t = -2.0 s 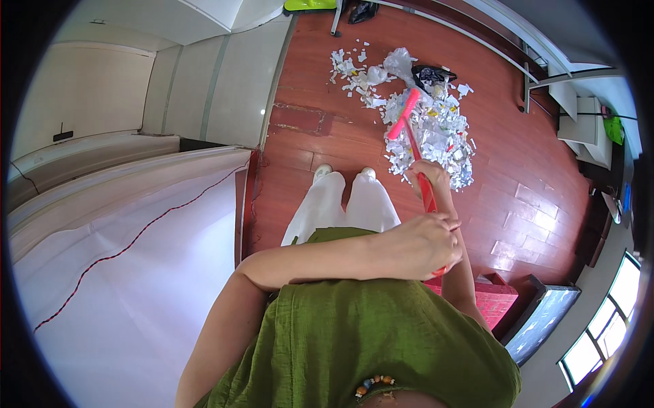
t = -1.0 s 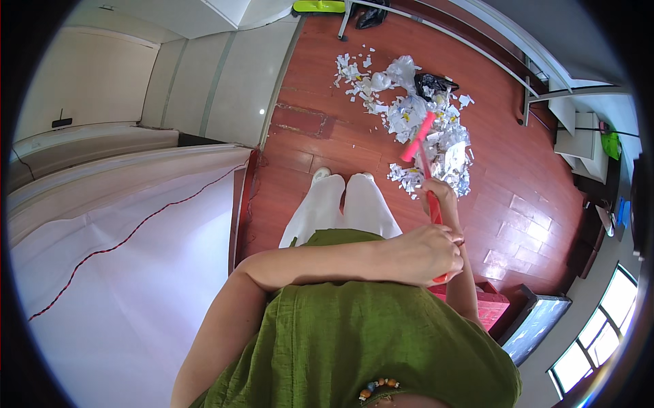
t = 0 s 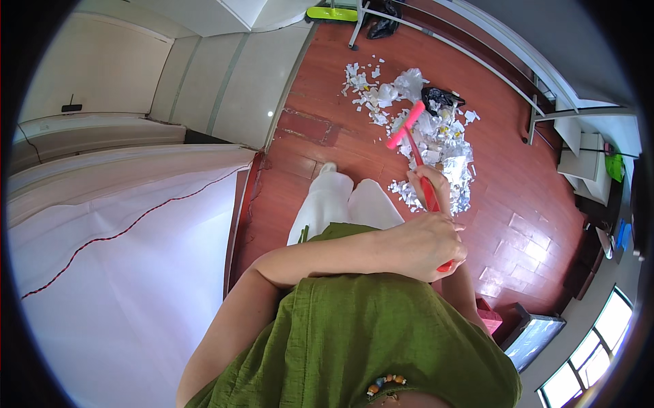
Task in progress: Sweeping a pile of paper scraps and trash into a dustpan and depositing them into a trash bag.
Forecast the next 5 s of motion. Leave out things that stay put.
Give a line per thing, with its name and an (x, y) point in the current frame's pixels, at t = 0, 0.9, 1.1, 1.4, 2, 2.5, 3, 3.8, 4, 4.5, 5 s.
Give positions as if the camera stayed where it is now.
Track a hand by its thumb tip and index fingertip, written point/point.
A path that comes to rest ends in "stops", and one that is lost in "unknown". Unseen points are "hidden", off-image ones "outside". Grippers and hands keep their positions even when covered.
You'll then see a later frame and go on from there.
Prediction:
red broom with pink head: (417, 155) (385, 56) (416, 68) (455, 68) (419, 27) (444, 58) (485, 78) (429, 78) (457, 87) (388, 66) (413, 85)
pile of paper scraps: (437, 148) (441, 79) (446, 73) (448, 60) (478, 59) (472, 85) (464, 103) (454, 134) (454, 135) (439, 144) (439, 144)
crumpled black plastic scrap: (440, 98) (440, 98) (443, 95) (465, 93) (461, 69) (468, 55) (481, 47) (459, 106) stops
clear plastic bag: (410, 83) (410, 83) (418, 85) (456, 118) (396, 47) (423, 74) (480, 131) (470, 140) stops
left hand: (450, 262)/(441, 258) (441, 91)/(423, 88) (475, 102)/(456, 99) (500, 90)/(486, 86) (468, 62)/(458, 59) (493, 99)/(482, 96) (540, 139)/(534, 131) (495, 120)/(482, 117) (505, 119)/(491, 115) (466, 106)/(457, 107) (495, 118)/(479, 118)
right hand: (412, 173)/(420, 177) (383, 84)/(388, 76) (413, 103)/(417, 95) (449, 94)/(457, 94) (408, 43)/(416, 40) (435, 79)/(438, 78) (478, 106)/(482, 112) (421, 107)/(426, 108) (447, 108)/(453, 110) (382, 95)/(386, 92) (416, 114)/(420, 110)

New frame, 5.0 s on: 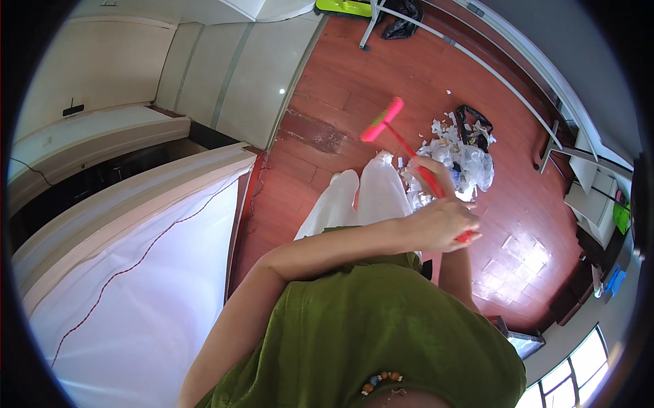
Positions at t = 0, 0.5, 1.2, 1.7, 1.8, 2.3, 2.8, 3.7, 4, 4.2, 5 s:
red broom with pink head: (412, 153) (348, 180) (253, 192) (239, 196) (235, 202) (228, 195) (222, 201) (315, 212) (350, 209) (399, 228) (432, 252)
pile of paper scraps: (450, 168) (450, 168) (450, 168) (450, 168) (450, 168) (450, 168) (450, 168) (450, 168) (450, 168) (441, 183) (447, 182)
left hand: (477, 237)/(461, 231) (389, 284)/(377, 284) (282, 257)/(276, 260) (263, 259)/(256, 262) (261, 266)/(254, 269) (253, 253)/(248, 258) (251, 259)/(247, 264) (342, 313)/(331, 310) (396, 290)/(391, 287) (427, 308)/(421, 306) (459, 318)/(447, 315)
right hand: (413, 171)/(418, 168) (356, 188)/(361, 186) (272, 194)/(278, 194) (260, 199)/(264, 198) (258, 205)/(263, 204) (253, 195)/(257, 194) (245, 199)/(248, 198) (339, 216)/(345, 217) (365, 211)/(369, 211) (406, 228)/(411, 228) (430, 249)/(442, 249)

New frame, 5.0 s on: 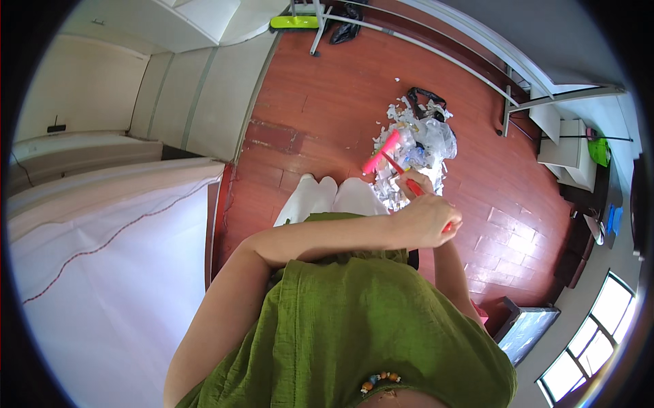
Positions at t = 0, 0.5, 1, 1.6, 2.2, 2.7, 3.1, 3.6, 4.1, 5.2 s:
red broom with pink head: (401, 171) (418, 85) (418, 45) (461, 69) (476, 74) (485, 102) (479, 75) (472, 93) (474, 72) (461, 115)
pile of paper scraps: (411, 155) (422, 147) (422, 147) (426, 115) (439, 94) (462, 91) (470, 80) (435, 129) (421, 165) (421, 165)
crumpled black plastic scrap: (425, 102) (425, 102) (425, 102) (466, 101) (472, 84) (472, 99) (479, 113) (460, 123) (446, 147) (446, 147)
clear plastic bag: (437, 138) (437, 138) (437, 138) (450, 149) (447, 158) (444, 166) stops
left hand: (457, 226)/(441, 227) (474, 180)/(465, 176) (450, 84)/(442, 82) (474, 91)/(471, 90) (494, 113)/(496, 106) (514, 142)/(521, 136) (493, 117)/(498, 113) (498, 132)/(504, 122) (478, 107)/(484, 99) (500, 128)/(507, 117)
right hand: (401, 185)/(413, 178) (411, 109)/(417, 113) (409, 65)/(414, 67) (452, 95)/(455, 98) (471, 85)/(471, 88) (473, 129)/(473, 129) (469, 89)/(471, 90) (457, 116)/(459, 116) (458, 85)/(462, 88) (449, 119)/(452, 121)

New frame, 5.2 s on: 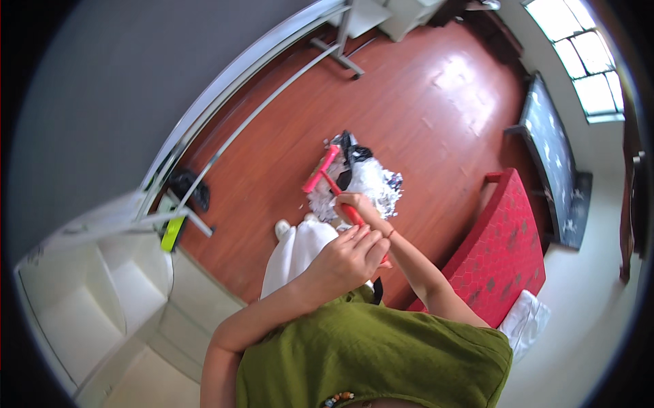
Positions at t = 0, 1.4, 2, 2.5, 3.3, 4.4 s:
red broom with pink head: (338, 193) (306, 176) (300, 191) (305, 197) (275, 223) (257, 231)
left hand: (389, 263)/(381, 241) (325, 257)/(329, 238) (272, 256)/(268, 253) (233, 248)/(233, 247) (204, 239)/(207, 239) (209, 224)/(207, 222)
right hand: (338, 211)/(342, 209) (304, 181)/(307, 181) (310, 182)/(311, 189) (320, 192)/(315, 198) (280, 231)/(280, 231) (286, 258)/(279, 261)

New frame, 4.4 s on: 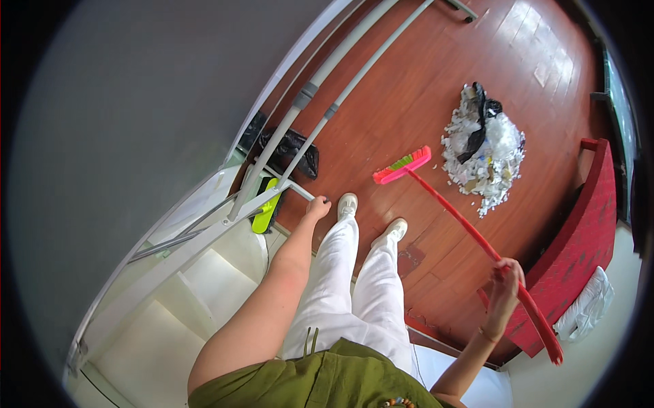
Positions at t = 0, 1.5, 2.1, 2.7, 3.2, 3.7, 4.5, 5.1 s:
red broom with pink head: (465, 224) (486, 238) (457, 271) (456, 251) (464, 237) (463, 251) (454, 284) (458, 252)
black trash bag: (291, 153) (406, 215) (434, 293) (437, 280) (413, 256) (400, 256) (351, 214) (319, 216)
left hand: (330, 202)/(325, 198) (384, 205)/(382, 199) (440, 258)/(445, 245) (427, 263)/(456, 242) (383, 226)/(385, 216) (355, 224)/(352, 223) (287, 211)/(298, 207) (263, 222)/(277, 218)
right hand: (516, 264)/(502, 267) (515, 263)/(505, 272) (441, 275)/(458, 254) (444, 250)/(452, 244) (455, 233)/(458, 230) (461, 244)/(463, 239) (444, 308)/(446, 304) (462, 259)/(464, 260)

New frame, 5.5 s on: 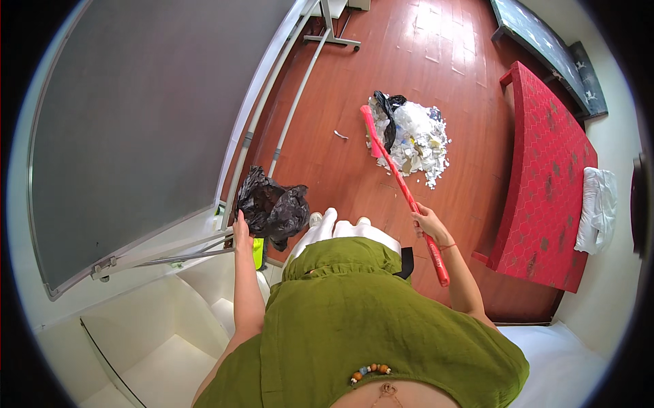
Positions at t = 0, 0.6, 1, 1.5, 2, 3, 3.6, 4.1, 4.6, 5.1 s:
red broom with pink head: (402, 185) (387, 202) (381, 154) (405, 182) (419, 177) (355, 203) (329, 231) (318, 240) (304, 230) (308, 234)
black trash bag: (273, 208) (279, 197) (281, 199) (288, 203) (296, 201) (271, 251) (204, 262) (203, 280) (211, 313) (225, 328)
lime green broom: (169, 259) (169, 259) (169, 259) (169, 259) (169, 259) (169, 259) (149, 255) (170, 289) (176, 333) (193, 348)
left hand: (238, 207)/(247, 208) (238, 208)/(247, 206) (241, 216)/(249, 216) (251, 212)/(259, 213) (267, 198)/(269, 203) (233, 274)/(225, 268) (161, 247)/(160, 247) (183, 274)/(187, 276) (189, 317)/(194, 318) (201, 336)/(204, 337)
right hand: (412, 212)/(409, 204) (394, 207)/(397, 212) (390, 164)/(392, 166) (413, 215)/(411, 205) (425, 212)/(426, 196) (380, 219)/(376, 216) (349, 251)/(349, 248) (335, 254)/(335, 249) (322, 242)/(322, 237) (324, 242)/(324, 238)

